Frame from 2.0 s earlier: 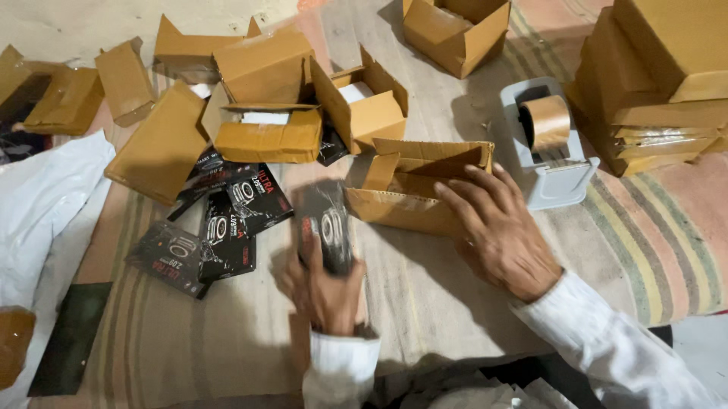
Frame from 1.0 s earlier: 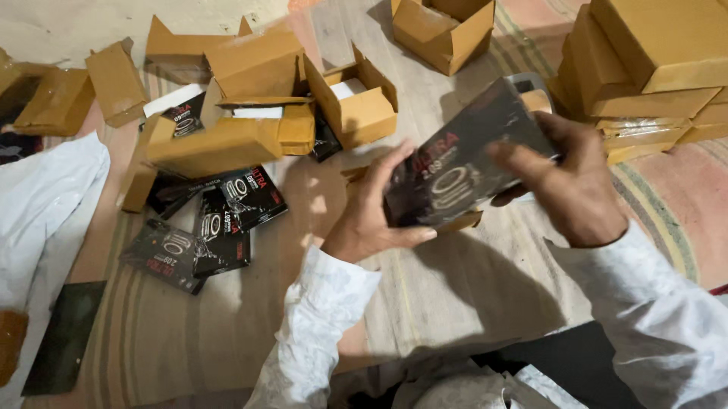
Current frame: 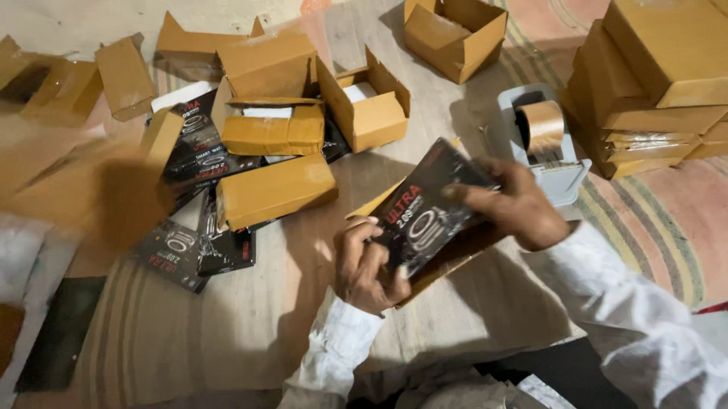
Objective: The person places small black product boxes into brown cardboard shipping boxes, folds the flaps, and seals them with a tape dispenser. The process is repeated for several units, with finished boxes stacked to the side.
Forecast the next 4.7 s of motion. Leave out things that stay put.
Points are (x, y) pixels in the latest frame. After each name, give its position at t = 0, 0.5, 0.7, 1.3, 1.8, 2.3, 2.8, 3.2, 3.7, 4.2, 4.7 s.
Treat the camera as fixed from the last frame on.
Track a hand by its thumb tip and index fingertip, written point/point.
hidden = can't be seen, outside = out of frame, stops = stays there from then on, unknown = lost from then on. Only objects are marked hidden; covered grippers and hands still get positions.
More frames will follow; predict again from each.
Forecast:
brown cardboard shipping box: (430, 248) (428, 217) (430, 216) (427, 204) (434, 210) (434, 203) (434, 206) (425, 202) (412, 215) (403, 222) (408, 235)
black ULTRA smartwatch box: (430, 210) (423, 222) (426, 221) (435, 213) (438, 212) (441, 204) (438, 201) (434, 210) (417, 221) (404, 216) (403, 217)
left hand: (405, 261)/(381, 258) (362, 251)/(379, 224) (369, 250)/(381, 227) (442, 241)/(438, 182) (448, 238)/(425, 198) (444, 239)/(425, 190) (444, 233)/(423, 178) (431, 240)/(418, 196) (434, 242)/(413, 197) (346, 250)/(351, 231) (392, 238)/(368, 197)
right hand: (455, 198)/(457, 178) (455, 220)/(462, 212) (475, 213)/(467, 193) (484, 247)/(482, 226) (501, 235)/(492, 221) (498, 238)/(489, 237) (488, 227)/(504, 177) (484, 231)/(491, 194) (478, 257)/(474, 232) (458, 239)/(461, 223) (454, 232)/(468, 216)

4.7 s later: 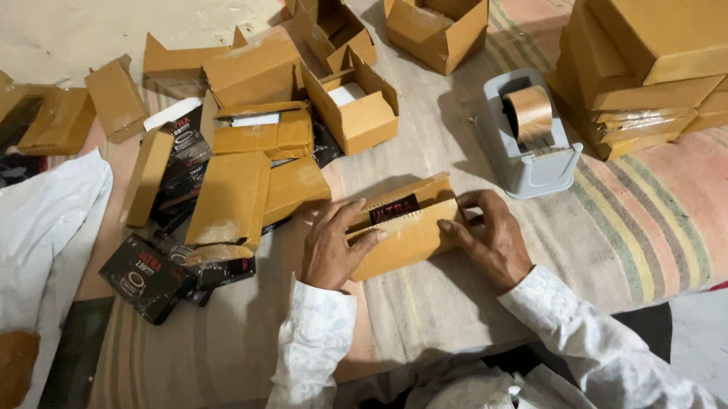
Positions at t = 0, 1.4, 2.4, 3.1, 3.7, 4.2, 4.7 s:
brown cardboard shipping box: (400, 229) (438, 197) (440, 166) (439, 166) (436, 162) (432, 163) (455, 202)
left hand: (384, 233)/(358, 194) (474, 194)/(467, 166) (527, 188)/(474, 140) (531, 175)/(459, 137) (520, 173)/(457, 139) (507, 178)/(454, 138) (438, 275)/(451, 213)
right hand: (446, 223)/(460, 205) (475, 233)/(509, 202) (551, 120)/(569, 139) (568, 143)/(569, 160) (559, 171)/(557, 174) (543, 185)/(545, 194) (550, 258)/(539, 262)

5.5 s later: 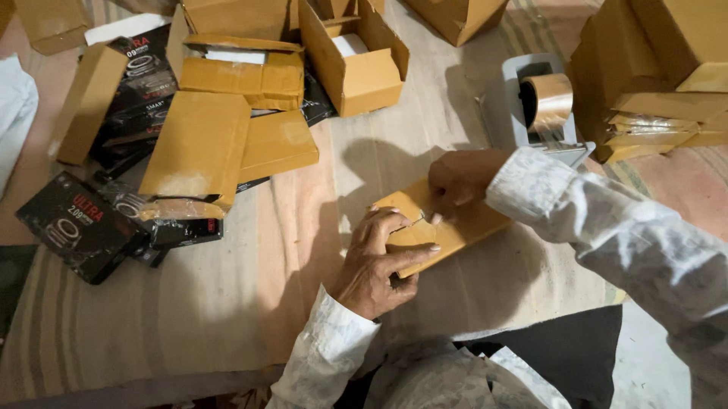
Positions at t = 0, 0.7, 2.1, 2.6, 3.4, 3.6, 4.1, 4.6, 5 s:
brown cardboard shipping box: (441, 222) (447, 213) (463, 224) (457, 217) (469, 212) (461, 203) (438, 188) (422, 182) (402, 182)
left hand: (411, 277)/(433, 249) (417, 280)/(431, 253) (440, 245)/(414, 194) (445, 192)/(432, 169) (460, 274)/(447, 198) (439, 263)/(443, 187) (431, 213)/(399, 168) (389, 171)/(386, 149) (391, 144)/(374, 149)
right hand: (438, 216)/(448, 204) (435, 266)/(438, 196) (434, 218)/(460, 170) (464, 175)/(485, 164) (465, 259)/(498, 194) (477, 249)/(496, 189) (487, 208)/(499, 164) (402, 164)/(413, 154) (412, 152)/(427, 149)

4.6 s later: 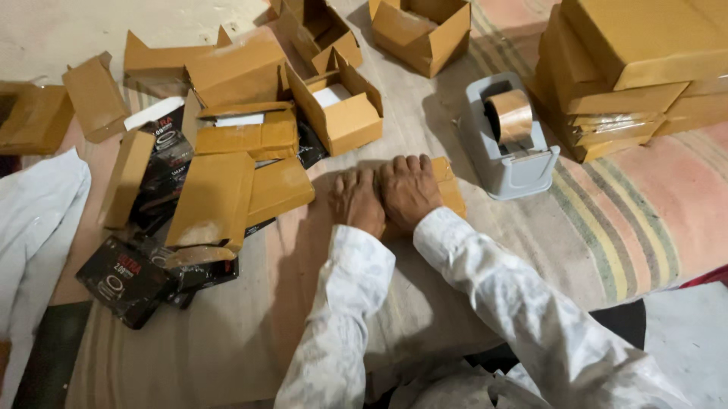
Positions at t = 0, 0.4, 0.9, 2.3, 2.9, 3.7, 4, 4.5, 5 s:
brown cardboard shipping box: (404, 199) (389, 201) (391, 198) (405, 192) (408, 192) (399, 195) (404, 195) (406, 204) (398, 204)
left hand: (373, 193)/(369, 174) (373, 169)/(361, 176) (397, 216)/(357, 170) (381, 207)/(360, 199) (393, 230)/(363, 214) (382, 179)/(369, 173) (386, 171)/(371, 175) (379, 186)/(363, 178) (354, 191)/(351, 181)
right hand: (381, 185)/(391, 175) (393, 174)/(407, 169) (404, 245)/(416, 166) (421, 207)/(446, 162) (419, 216)/(443, 190) (395, 171)/(411, 151) (405, 168)/(418, 156) (413, 193)/(411, 165) (437, 233)/(406, 167)

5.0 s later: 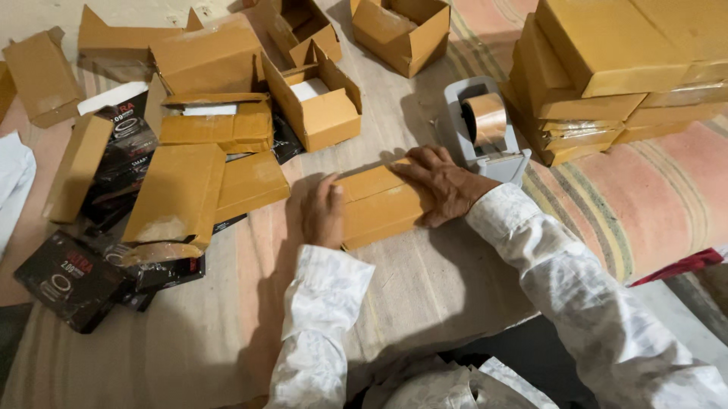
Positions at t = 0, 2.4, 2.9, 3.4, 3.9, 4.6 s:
cardboard shipping box with white lining: (315, 99) (315, 99) (315, 99) (348, 110) (405, 154) (393, 168)
left hand: (337, 187)/(334, 177) (337, 200)/(335, 194) (314, 169)/(294, 141) (340, 133)/(345, 120) (420, 184)/(408, 168) (322, 197)/(326, 186)

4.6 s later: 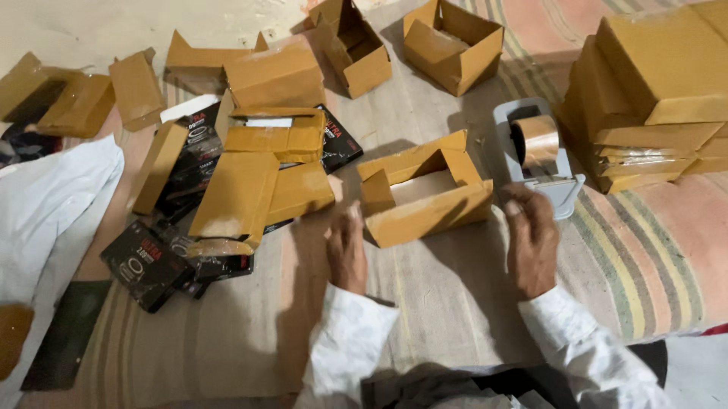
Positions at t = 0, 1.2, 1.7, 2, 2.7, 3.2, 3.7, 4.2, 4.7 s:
cardboard shipping box with white lining: (424, 191) (427, 211) (428, 210) (426, 205) (426, 208) (436, 204) (432, 200) (436, 198) (433, 205)
black ULTRA smartwatch box: (334, 142) (334, 142) (329, 140) (326, 136) (332, 151) (301, 147) (441, 190) (449, 194) (441, 201)
left hand: (354, 215)/(359, 205) (371, 215)/(379, 190) (343, 166)/(341, 156) (349, 165)/(351, 144) (358, 184)/(327, 150) (328, 177)/(319, 145) (426, 238)/(417, 155) (428, 224)/(422, 180) (408, 207)/(411, 191)
right hand: (511, 209)/(504, 192) (476, 209)/(478, 197) (444, 257)/(430, 175) (439, 239)/(439, 178) (443, 237)/(450, 179) (448, 227)/(454, 183) (478, 215)/(477, 185) (497, 212)/(495, 208) (504, 206)/(503, 200)

